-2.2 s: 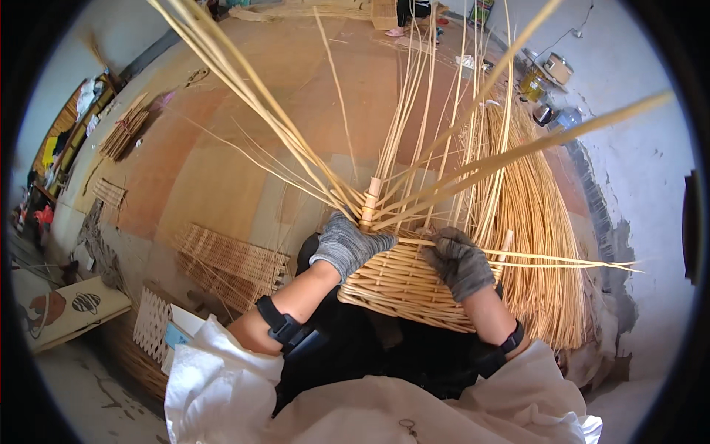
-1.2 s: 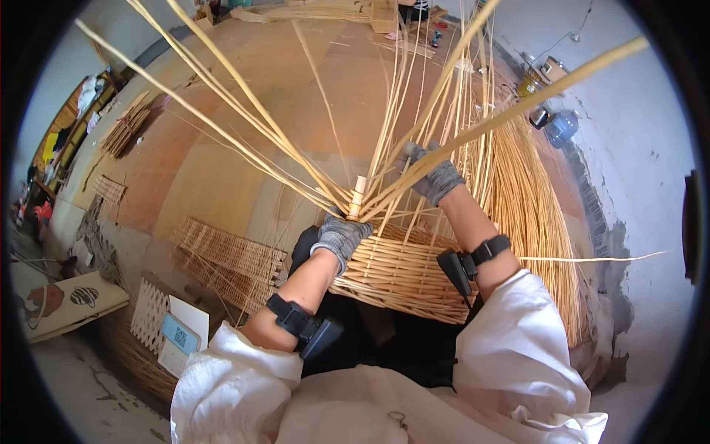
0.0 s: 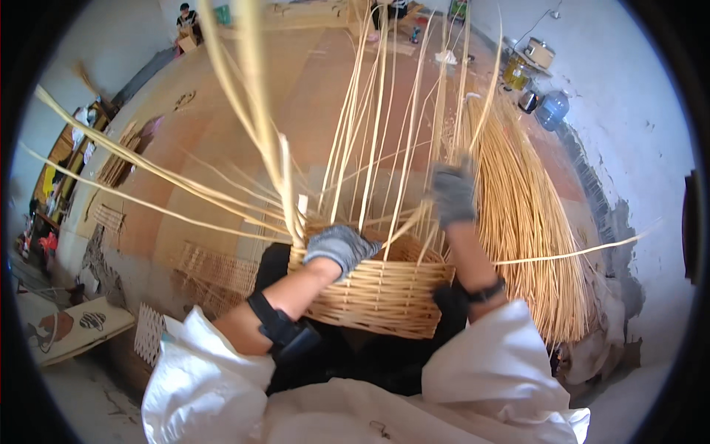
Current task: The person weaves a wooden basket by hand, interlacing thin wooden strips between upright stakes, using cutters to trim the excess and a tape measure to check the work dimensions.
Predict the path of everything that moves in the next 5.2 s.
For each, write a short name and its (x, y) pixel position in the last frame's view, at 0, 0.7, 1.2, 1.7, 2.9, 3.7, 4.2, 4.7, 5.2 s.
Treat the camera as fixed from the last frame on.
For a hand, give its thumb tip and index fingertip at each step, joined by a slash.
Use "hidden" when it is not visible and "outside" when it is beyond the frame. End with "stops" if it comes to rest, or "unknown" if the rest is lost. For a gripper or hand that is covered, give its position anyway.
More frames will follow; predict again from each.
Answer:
woven wicker basket with upright stakes: (372, 289) (363, 281) (363, 282) (366, 283) (368, 282) (373, 283) (367, 281) (367, 277) (365, 274)
left hand: (378, 242)/(353, 247) (437, 243)/(412, 240) (449, 291)/(427, 242) (457, 295)/(440, 264) (343, 257)/(337, 233) (351, 237)/(336, 237) (355, 242)/(340, 225) (398, 249)/(384, 237) (396, 245)/(389, 229)
right hand: (424, 178)/(431, 172) (475, 191)/(480, 183) (463, 256)/(474, 264) (520, 249)/(507, 247) (413, 248)/(413, 245) (355, 225)/(358, 208) (439, 236)/(443, 225) (440, 224)/(438, 220) (429, 205)/(425, 180)

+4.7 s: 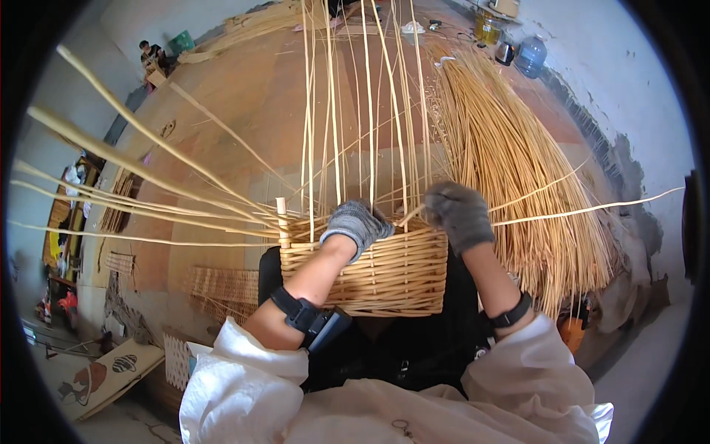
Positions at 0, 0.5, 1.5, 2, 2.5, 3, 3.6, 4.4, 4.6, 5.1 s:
purple-handled cutters: hidden hidden (461, 351) (532, 309) (418, 219) (357, 199) (520, 292) hidden hidden hidden
left hand: (390, 232)/(375, 223) (388, 229)/(378, 213) (411, 270)/(395, 213) (401, 303)/(409, 282) (381, 281)/(389, 260) (335, 246)/(337, 236) (369, 247)/(348, 223) (255, 293)/(254, 281) (321, 224)/(309, 192) (389, 217)/(372, 190)
right hand: (428, 198)/(426, 194) (414, 180)/(405, 155) (472, 356)/(476, 353) (525, 325)/(524, 322) (409, 245)/(411, 197) (391, 185)/(385, 176) (502, 310)/(504, 301) (507, 269)/(504, 268) (365, 184)/(348, 162) (415, 169)/(417, 160)

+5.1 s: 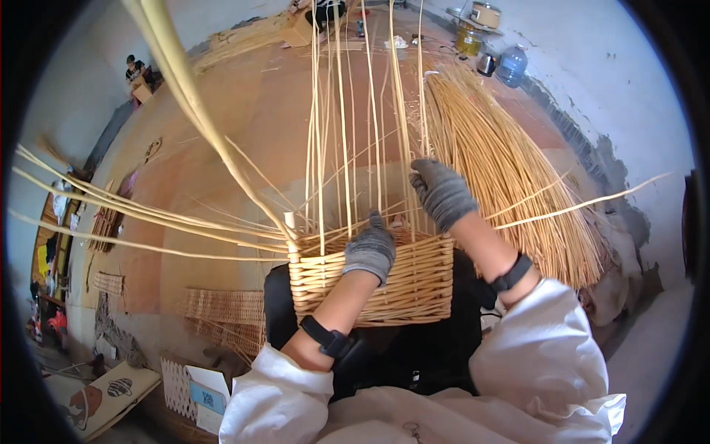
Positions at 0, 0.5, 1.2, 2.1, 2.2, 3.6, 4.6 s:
woven wicker basket with upright stakes: (373, 277) (372, 286) (411, 282) (410, 281) (407, 282) (387, 278) (405, 281)
left hand: (387, 235)/(369, 210) (402, 249)/(394, 221) (427, 273)/(407, 234) (429, 279)/(406, 241) (429, 280)/(406, 242) (415, 326)/(433, 306) (400, 314)/(401, 305)
right hand: (410, 189)/(411, 179) (414, 217)/(415, 201) (531, 295)/(532, 296) (496, 278)/(501, 279) (497, 279)/(501, 281) (492, 299)/(482, 289) (537, 237)/(538, 239)

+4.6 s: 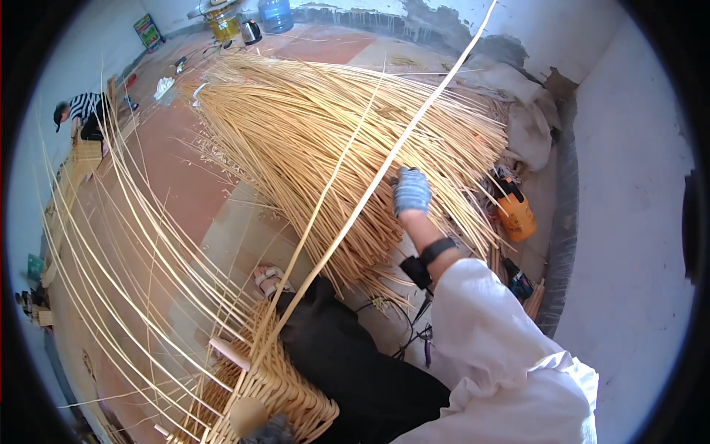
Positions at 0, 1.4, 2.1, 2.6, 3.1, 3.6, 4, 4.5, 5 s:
woven wicker basket with upright stakes: (266, 394) (242, 439) (255, 420) (255, 413) (264, 410) (263, 407) (263, 406) (262, 416) (250, 430)
long thin willow strip: hidden (422, 344) (262, 340) (298, 320) (187, 305) (276, 262) (346, 299) hidden hidden
left hand: (287, 427)/(280, 421) (341, 433)/(329, 413) (216, 420)/(211, 400) (242, 382)/(248, 381) (231, 368)/(235, 375) (236, 354)/(221, 364) (300, 363)/(250, 343) (221, 420)/(201, 414) (219, 429)/(200, 426)
right hand: (398, 175)/(402, 176) (352, 399)/(349, 391) (267, 316)/(268, 312) (285, 311)/(291, 304) (146, 294)/(147, 270) (238, 301)/(241, 313) (275, 342)/(298, 313) outside (165, 365)/(151, 350)

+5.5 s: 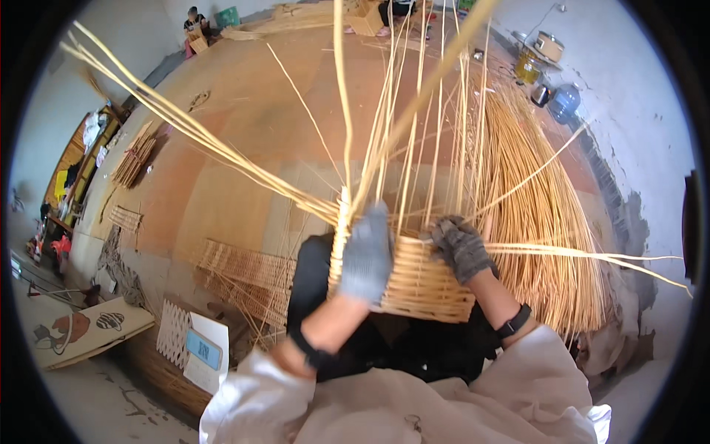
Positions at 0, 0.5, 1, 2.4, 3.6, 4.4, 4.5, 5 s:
left hand: (382, 224)/(382, 200) (420, 270)/(408, 227) (476, 271)/(454, 225) (450, 246)/(451, 243) (359, 252)/(348, 233) (363, 252)/(353, 235) (363, 252)/(354, 236) (405, 266)/(399, 232)
right hand: (439, 221)/(434, 219) (429, 207)/(429, 203) (494, 203)/(496, 204) (475, 280)/(473, 251) (375, 217)/(374, 212) (440, 240)/(430, 226) (440, 221)/(430, 213) (442, 207)/(429, 213)

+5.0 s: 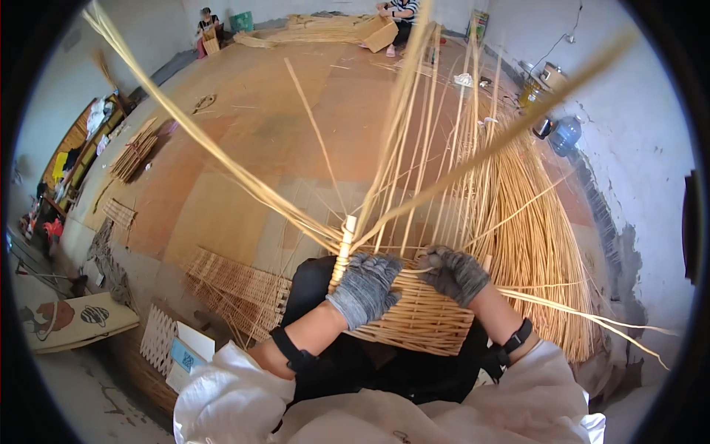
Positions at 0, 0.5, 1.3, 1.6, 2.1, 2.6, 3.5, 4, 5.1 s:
woven wicker basket with upright stakes: (405, 305) (396, 302) (393, 302) (391, 302) (398, 308) (397, 300) (394, 296) (403, 298) (400, 296)
left hand: (400, 296)/(396, 262) (407, 288)/(383, 250) (435, 266)/(418, 262) (444, 251)/(421, 254) (436, 273)/(416, 249) (356, 258)/(344, 249) (362, 247)/(344, 243) (368, 265)/(353, 256) (472, 288)/(457, 246)
right hand: (440, 240)/(427, 245) (430, 218)/(430, 201) (463, 211)/(467, 187) (494, 245)/(491, 228) (464, 297)/(467, 285) (324, 239)/(339, 238) (385, 203)/(393, 196) (446, 248)/(439, 250) (494, 231)/(490, 231)

